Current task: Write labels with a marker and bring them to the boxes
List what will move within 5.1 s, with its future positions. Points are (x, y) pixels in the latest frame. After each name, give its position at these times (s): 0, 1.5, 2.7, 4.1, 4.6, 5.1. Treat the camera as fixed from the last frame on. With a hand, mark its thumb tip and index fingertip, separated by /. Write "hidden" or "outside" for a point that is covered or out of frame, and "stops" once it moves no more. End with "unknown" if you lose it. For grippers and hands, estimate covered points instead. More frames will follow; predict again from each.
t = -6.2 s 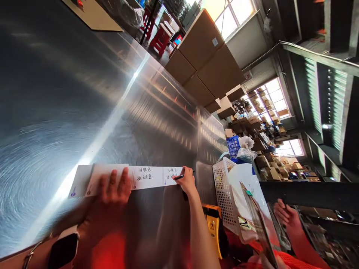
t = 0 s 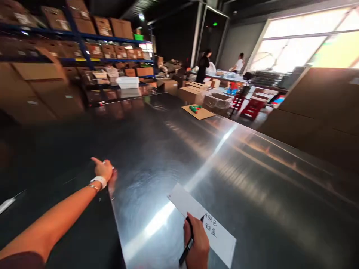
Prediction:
black marker pen: (191, 242) outside outside (213, 239) (222, 239) (209, 232)
white label strip: (201, 222) (192, 218) (195, 226) (176, 207) (169, 201) (168, 204)
left hand: (112, 158)/(105, 157) (153, 181)/(159, 179) (171, 191)/(186, 186) (160, 187)/(164, 183) (179, 228)/(191, 228) (180, 230)/(189, 229)
right hand: (186, 222)/(187, 213) (252, 263)/(253, 257) outside (219, 231)/(213, 220) (228, 232)/(213, 218) (202, 210)/(200, 227)

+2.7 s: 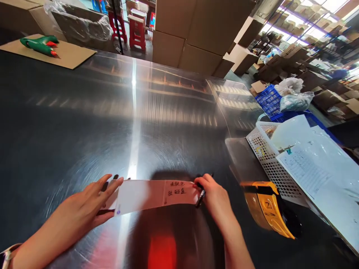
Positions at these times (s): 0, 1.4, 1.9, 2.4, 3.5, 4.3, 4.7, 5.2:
black marker pen: (201, 196) (172, 178) (178, 182) (169, 185) (170, 182) (172, 181) (176, 183) (177, 181)
white label strip: (157, 194) (132, 196) (119, 202) (121, 203) (117, 204) stops
left hand: (110, 200)/(122, 178) (93, 206)/(97, 192) (146, 208)/(155, 194) (148, 208)/(154, 195) stops
right hand: (198, 185)/(194, 185) (172, 170)/(165, 166) (179, 174)/(165, 171) (154, 176)/(161, 187) (157, 173)/(163, 185) (161, 172)/(166, 183) (165, 172)/(170, 183) (166, 171)/(171, 182)

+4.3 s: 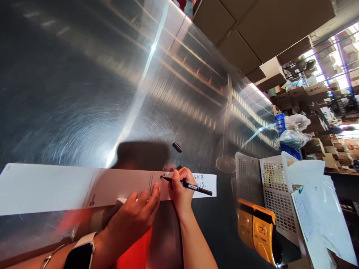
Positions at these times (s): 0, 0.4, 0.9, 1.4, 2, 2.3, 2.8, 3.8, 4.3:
black marker pen: (188, 185) (192, 189) (192, 186) (193, 184) (186, 205) (182, 198) (181, 195) (187, 202) (187, 194)
left hand: (149, 202)/(158, 192) (150, 203)/(159, 193) (148, 203)/(159, 192) (148, 202)/(159, 191) (150, 212)/(158, 198) (150, 210)/(158, 196) (151, 211)/(157, 198) (151, 211)/(158, 198) (150, 208)/(161, 193)
right hand: (177, 169)/(178, 184) (181, 170)/(183, 185) (181, 169)/(184, 184) (182, 169)/(184, 183) (170, 183)/(172, 190) (166, 181)/(170, 194) (166, 180)/(172, 195) (176, 182)/(179, 198) (174, 178)/(178, 192)

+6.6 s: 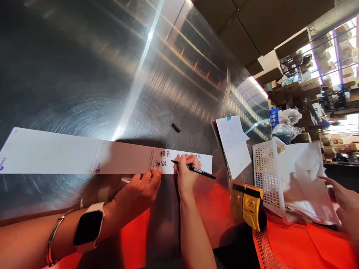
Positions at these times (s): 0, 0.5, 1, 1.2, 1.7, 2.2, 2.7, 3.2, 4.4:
black marker pen: (193, 169) (194, 169) (194, 169) (193, 168) (196, 170) (195, 169) (199, 170) hidden (141, 153)
left hand: (150, 181)/(160, 170) (150, 182)/(160, 170) (150, 183)/(160, 171) (148, 182)/(160, 172) (148, 183)/(160, 173) (148, 184)/(160, 173) (147, 184)/(160, 173) (94, 174)/(104, 154) (94, 175)/(110, 161)

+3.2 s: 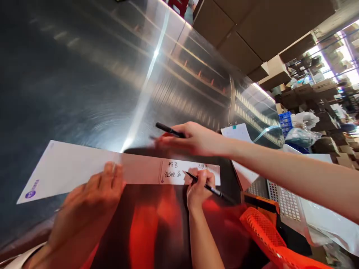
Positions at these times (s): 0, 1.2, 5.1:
black marker pen: hidden (151, 165) (152, 180)
left hand: (110, 184)/(119, 166) (110, 184)/(123, 172) (118, 184)/(119, 175)

